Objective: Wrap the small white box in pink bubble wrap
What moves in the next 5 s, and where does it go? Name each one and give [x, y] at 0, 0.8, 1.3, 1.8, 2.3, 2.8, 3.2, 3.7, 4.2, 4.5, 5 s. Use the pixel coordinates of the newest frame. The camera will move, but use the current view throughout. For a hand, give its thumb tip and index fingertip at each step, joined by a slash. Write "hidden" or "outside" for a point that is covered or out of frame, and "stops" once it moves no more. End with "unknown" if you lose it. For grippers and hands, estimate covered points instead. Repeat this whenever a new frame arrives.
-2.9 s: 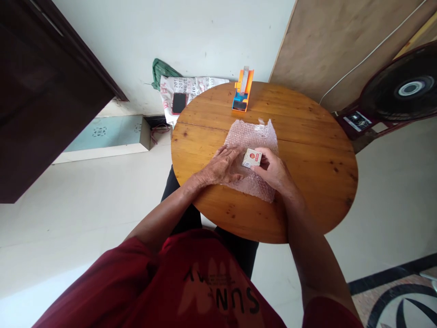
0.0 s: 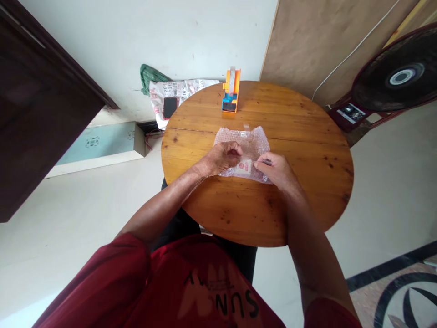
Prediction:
small white box with red logo: [244, 166] [245, 166] [240, 168] [242, 168] [241, 168] [236, 166] [234, 167] hidden hidden hidden hidden
pink bubble wrap sheet: [243, 155] [241, 153] [240, 157] [241, 157] [237, 157] [234, 156] [232, 157] [232, 155] [232, 155] [234, 154] [238, 154]
left hand: [238, 161]/[241, 158] [238, 161]/[243, 158] [235, 162]/[240, 159] [234, 164]/[241, 159] [234, 163]/[240, 160] [223, 159]/[217, 158] [221, 165]/[209, 169] [221, 166]/[216, 158] [221, 166]/[221, 166] [227, 163]/[225, 164] [236, 161]/[234, 164]
right hand: [255, 164]/[258, 167] [251, 161]/[250, 160] [247, 166]/[245, 162] [250, 163]/[249, 160] [249, 163]/[245, 165] [241, 167]/[238, 171] [242, 168]/[238, 171] [240, 168]/[238, 170] [247, 170]/[232, 168] [247, 171]/[231, 168] [244, 169]/[236, 155]

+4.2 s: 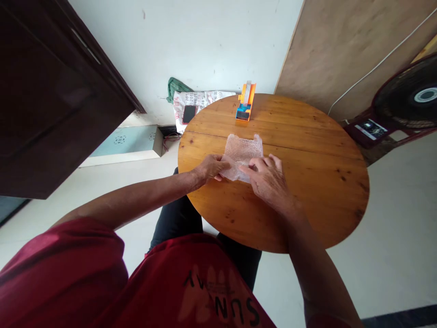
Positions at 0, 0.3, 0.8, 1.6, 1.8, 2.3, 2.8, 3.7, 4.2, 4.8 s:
pink bubble wrap sheet: [242, 159] [244, 158] [247, 158] [250, 158] [250, 156] [256, 160] [257, 161] [256, 164] [256, 162] [252, 159]
left hand: [230, 168]/[230, 167] [236, 165]/[234, 166] [245, 164]/[243, 166] [246, 169]/[249, 173] [243, 171]/[248, 177] [246, 173]/[247, 173] [246, 175]/[251, 173] [246, 174]/[250, 171] [249, 174]/[250, 173] [250, 175]/[249, 176]
right hand: [255, 173]/[240, 171] [254, 174]/[240, 170] [252, 172]/[245, 158] [255, 172]/[250, 155] [255, 174]/[250, 156] [262, 166]/[258, 157] [264, 163]/[260, 158] [263, 176]/[266, 179] [264, 172]/[271, 181] [259, 178]/[262, 181]

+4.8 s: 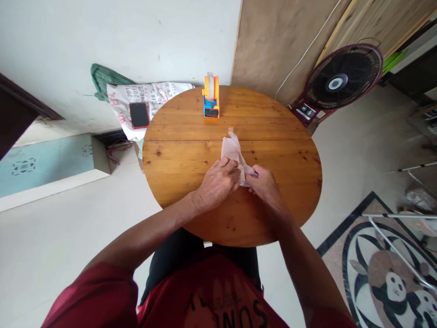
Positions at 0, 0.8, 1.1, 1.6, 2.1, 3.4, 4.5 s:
left hand: [239, 177]/[236, 178] [238, 180]/[238, 178] [237, 180]/[239, 179] [232, 184]/[240, 179] [235, 183]/[240, 178] [239, 178]/[235, 178] [237, 178]/[236, 180]
right hand: [245, 177]/[249, 179] [244, 169]/[245, 177] [242, 170]/[242, 176] [243, 171]/[244, 177] [241, 170]/[240, 177] [248, 174]/[241, 183] [236, 160]/[237, 168]

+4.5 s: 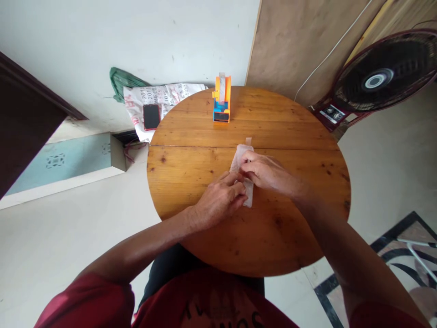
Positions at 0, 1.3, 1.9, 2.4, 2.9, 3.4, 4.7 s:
pink bubble wrap sheet: [243, 175] [245, 174] [246, 173] [244, 169] [247, 167] [248, 173] [245, 191]
right hand: [244, 173]/[246, 182] [246, 158]/[243, 161] [246, 158]/[252, 159] [248, 151]/[254, 152] [253, 154]/[263, 155] [257, 166]/[258, 160] [253, 203]/[260, 208]

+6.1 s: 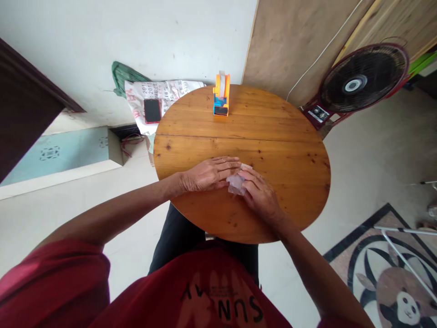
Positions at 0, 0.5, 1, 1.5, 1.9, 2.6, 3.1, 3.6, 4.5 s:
pink bubble wrap sheet: [238, 181] [239, 181] [240, 178] [239, 168] [238, 166] stops
left hand: [229, 183]/[243, 174] [230, 181]/[238, 177] [234, 176]/[239, 174] [240, 164]/[236, 170] [239, 161]/[236, 163] [233, 158]/[231, 161] [234, 157]/[230, 160] [234, 158]/[232, 157] [240, 153]/[233, 152]
right hand: [243, 187]/[236, 188] [247, 192]/[237, 180] [247, 190]/[238, 176] [240, 176]/[243, 151] [240, 170]/[247, 146] [239, 169]/[239, 160] [238, 169]/[238, 162] [238, 170]/[242, 162] [239, 164]/[245, 150]

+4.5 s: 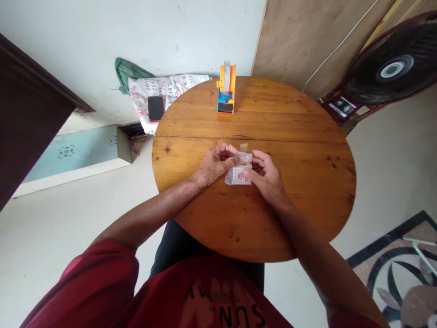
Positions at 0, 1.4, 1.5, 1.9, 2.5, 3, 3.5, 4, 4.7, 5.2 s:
left hand: [244, 159]/[236, 156] [240, 171]/[235, 171] [241, 177]/[235, 171] [241, 179]/[236, 164] [238, 176]/[235, 150] [238, 176]/[239, 152] [239, 176]/[240, 155] [239, 180]/[242, 154] stops
right hand: [243, 171]/[252, 153] [243, 173]/[250, 169] [243, 174]/[249, 169] [242, 173]/[242, 162] [241, 176]/[239, 161] [241, 176]/[239, 162] [240, 176]/[239, 164] [242, 176]/[240, 161] [245, 174]/[244, 159] [244, 162]/[240, 157]

